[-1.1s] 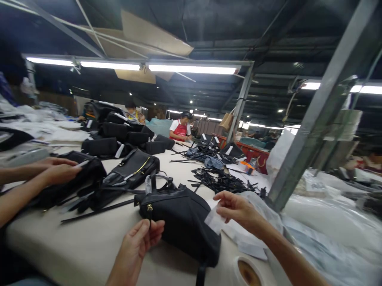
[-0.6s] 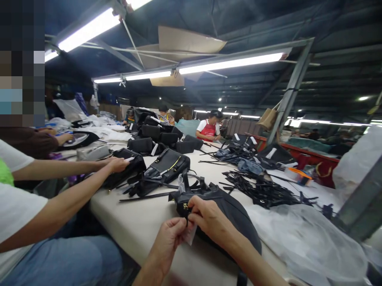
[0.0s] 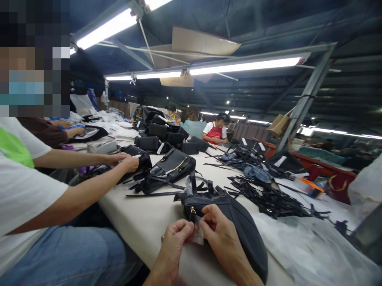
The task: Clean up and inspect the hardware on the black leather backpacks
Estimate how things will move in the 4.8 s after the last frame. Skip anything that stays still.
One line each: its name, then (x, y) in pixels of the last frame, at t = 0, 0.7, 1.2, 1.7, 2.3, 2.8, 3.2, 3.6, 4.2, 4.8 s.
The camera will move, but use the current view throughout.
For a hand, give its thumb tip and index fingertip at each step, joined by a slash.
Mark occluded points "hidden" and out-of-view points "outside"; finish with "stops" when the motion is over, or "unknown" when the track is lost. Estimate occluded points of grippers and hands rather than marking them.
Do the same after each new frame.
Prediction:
black leather backpack: (230, 225) (233, 228) (234, 231) (232, 231) (231, 219) (228, 216) stops
small white tissue paper strip: (196, 234) (195, 235) (192, 234) (193, 237) (198, 231) (198, 229) (195, 226) (193, 222) (191, 218) (188, 216)
left hand: (196, 223)/(197, 233) (198, 227)/(191, 244) (197, 232)/(186, 242) (195, 226)/(197, 240) (200, 213)/(195, 223) (198, 212)/(193, 220) (194, 214)/(190, 218) (193, 212)/(188, 218) (186, 210)/(187, 217) (191, 207)/(185, 214)
right hand: (202, 221)/(201, 216) (197, 221)/(198, 210) (196, 224)/(196, 215) (197, 226)/(196, 222) (200, 213)/(196, 210) (200, 213)/(196, 212) (196, 212)/(197, 208) (193, 208)/(198, 207) (193, 209)/(195, 205) (190, 207)/(195, 205)

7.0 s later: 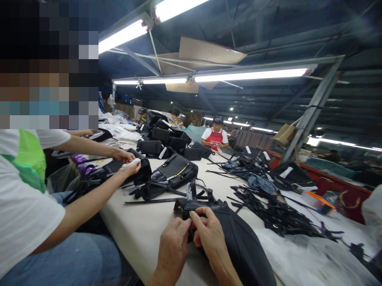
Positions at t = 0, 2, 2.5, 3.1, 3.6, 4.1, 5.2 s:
black leather backpack: (233, 234) (220, 226) (220, 233) (224, 237) (228, 238) (229, 240) (227, 242)
small white tissue paper strip: (190, 222) (194, 230) (191, 240) (193, 242) (193, 238) (193, 254) (197, 266)
left hand: (187, 227)/(194, 224) (197, 228)/(195, 224) (199, 231)/(195, 244) (196, 239)/(195, 254) (194, 241)/(194, 231) (195, 241)/(190, 239) (200, 255)/(194, 248)

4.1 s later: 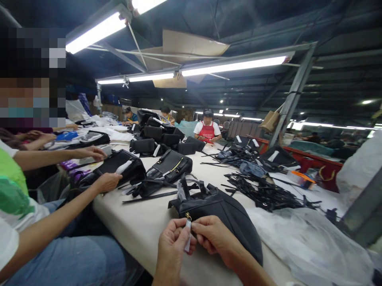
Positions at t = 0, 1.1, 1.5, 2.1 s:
small white tissue paper strip: (188, 236) (192, 245) (193, 246) (191, 239)
left hand: (189, 225)/(186, 225) (194, 235)/(190, 231) (191, 228)/(186, 244) (186, 248)/(198, 235)
right hand: (189, 225)/(195, 237) (191, 225)/(200, 239) (191, 227)/(202, 241) (194, 227)/(201, 245)

